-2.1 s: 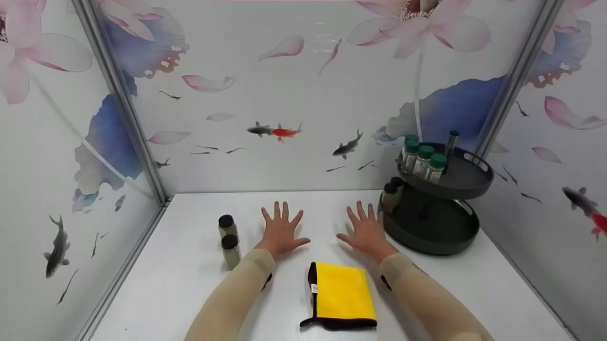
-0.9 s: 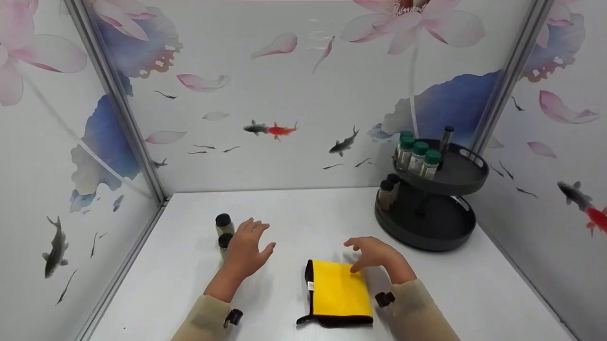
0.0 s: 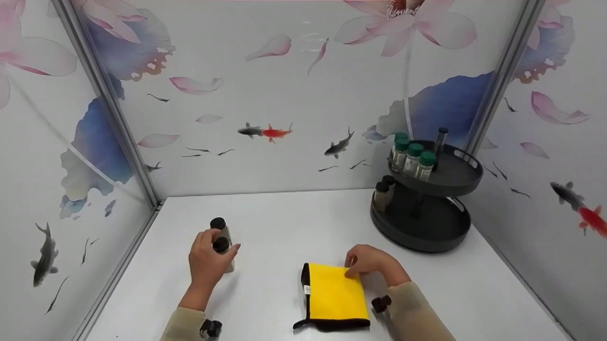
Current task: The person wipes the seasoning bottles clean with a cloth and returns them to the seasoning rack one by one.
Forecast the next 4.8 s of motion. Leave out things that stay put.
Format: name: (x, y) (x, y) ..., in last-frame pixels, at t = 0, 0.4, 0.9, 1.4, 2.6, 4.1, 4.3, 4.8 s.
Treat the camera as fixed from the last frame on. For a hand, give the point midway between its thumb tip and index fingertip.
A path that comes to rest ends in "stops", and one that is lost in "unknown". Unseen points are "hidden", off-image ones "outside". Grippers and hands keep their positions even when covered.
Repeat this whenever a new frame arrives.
black-capped glass seasoning bottle: (224, 254) (224, 255) (223, 255) (225, 254) (290, 232) (316, 235) (315, 235) (319, 238)
yellow cloth with black trim: (336, 296) (337, 296) (336, 294) (334, 288) (336, 235) (329, 236) (328, 237) (331, 246)
left hand: (236, 239) (231, 242) (233, 251) (233, 253) (299, 233) (327, 232) (325, 232) (329, 236)
right hand: (350, 272) (351, 275) (349, 271) (347, 261) (352, 222) (336, 228) stops

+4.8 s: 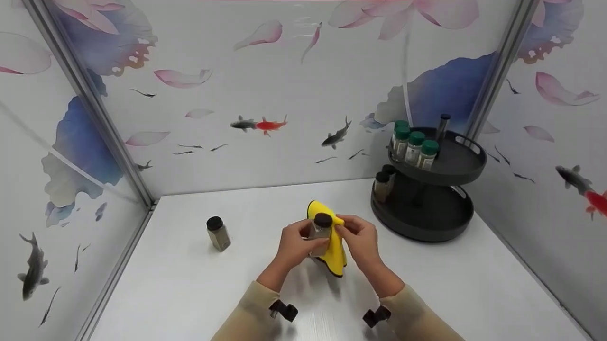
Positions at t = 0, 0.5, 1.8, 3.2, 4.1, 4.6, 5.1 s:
black-capped glass seasoning bottle: (321, 235) (316, 231) (321, 234) (309, 223) (322, 235) (313, 229) (313, 225)
yellow cloth with black trim: (333, 242) (326, 238) (335, 234) (317, 260) (335, 234) (327, 241) (318, 258)
left hand: (331, 231) (327, 226) (331, 230) (318, 219) (332, 231) (323, 224) (322, 221)
right hand: (339, 222) (334, 225) (342, 220) (326, 236) (343, 221) (332, 230) (328, 238)

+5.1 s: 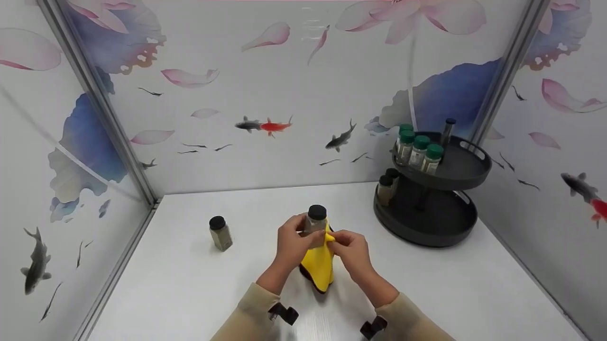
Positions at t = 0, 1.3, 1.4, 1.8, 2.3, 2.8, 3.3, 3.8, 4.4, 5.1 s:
black-capped glass seasoning bottle: (316, 226) (323, 234) (322, 234) (328, 238) (325, 236) (311, 224) (319, 227) (323, 231) (326, 237) (327, 239)
yellow cloth with black trim: (321, 260) (337, 236) (337, 236) (339, 244) (336, 241) (321, 252) (319, 262) (325, 259) (339, 240) (338, 250)
left hand: (325, 223) (334, 230) (332, 229) (339, 235) (334, 229) (321, 220) (327, 222) (333, 227) (336, 232) (338, 235)
right hand: (331, 240) (343, 225) (342, 226) (344, 223) (341, 226) (329, 236) (332, 235) (337, 230) (345, 224) (341, 225)

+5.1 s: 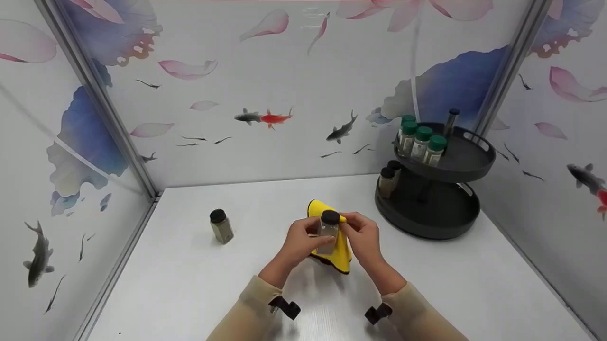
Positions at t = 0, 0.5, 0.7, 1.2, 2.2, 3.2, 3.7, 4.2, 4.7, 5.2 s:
black-capped glass seasoning bottle: (327, 232) (318, 220) (316, 217) (313, 216) (328, 232) (319, 222) (312, 216) (323, 223) (323, 229) (322, 234)
yellow cloth with black trim: (339, 242) (319, 256) (318, 255) (322, 249) (341, 234) (333, 228) (324, 240) (326, 254) (338, 232) (338, 246)
left hand: (338, 228) (328, 216) (325, 213) (321, 211) (340, 229) (329, 217) (321, 212) (333, 220) (334, 228) (330, 242)
right hand: (342, 218) (331, 228) (331, 229) (331, 229) (346, 215) (335, 223) (328, 229) (338, 222) (344, 217) (339, 226)

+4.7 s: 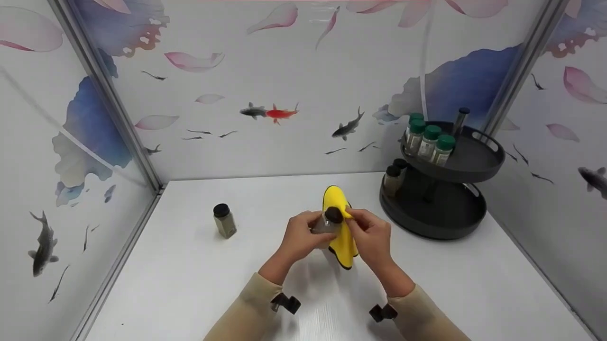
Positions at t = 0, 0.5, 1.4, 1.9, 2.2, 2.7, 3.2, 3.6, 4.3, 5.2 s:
black-capped glass seasoning bottle: (327, 226) (325, 231) (322, 225) (326, 232) (328, 228) (320, 218) (322, 219) (333, 227) (310, 212) (302, 228)
yellow cloth with black trim: (342, 230) (342, 244) (338, 239) (344, 244) (339, 239) (324, 254) (329, 250) (346, 233) (323, 253) (354, 226)
left hand: (339, 226) (334, 240) (332, 232) (337, 234) (339, 231) (330, 214) (333, 217) (343, 224) (318, 207) (309, 228)
right hand: (349, 215) (343, 224) (343, 224) (341, 224) (350, 214) (333, 229) (341, 221) (351, 213) (332, 230) (373, 203)

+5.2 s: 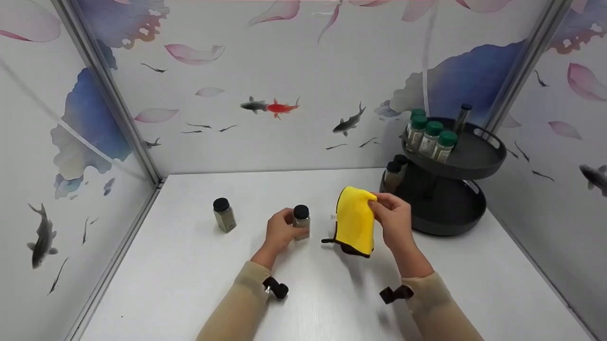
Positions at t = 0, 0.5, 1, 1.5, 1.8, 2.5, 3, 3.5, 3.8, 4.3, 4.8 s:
black-capped glass seasoning bottle: (302, 223) (302, 225) (306, 226) (313, 220) (322, 219) (326, 217) (316, 208) (309, 202) (313, 204) (318, 211) (324, 217)
yellow cloth with black trim: (354, 222) (352, 224) (348, 226) (346, 227) (345, 226) (340, 221) (330, 231) (318, 246) (319, 250) (324, 252) (332, 252)
left hand: (309, 223) (302, 219) (313, 227) (321, 218) (329, 217) (334, 214) (323, 205) (315, 200) (320, 202) (326, 208) (332, 214)
right hand: (373, 199) (369, 200) (365, 203) (362, 204) (359, 205) (344, 212) (333, 220) (328, 227) (333, 225) (336, 223) (340, 219)

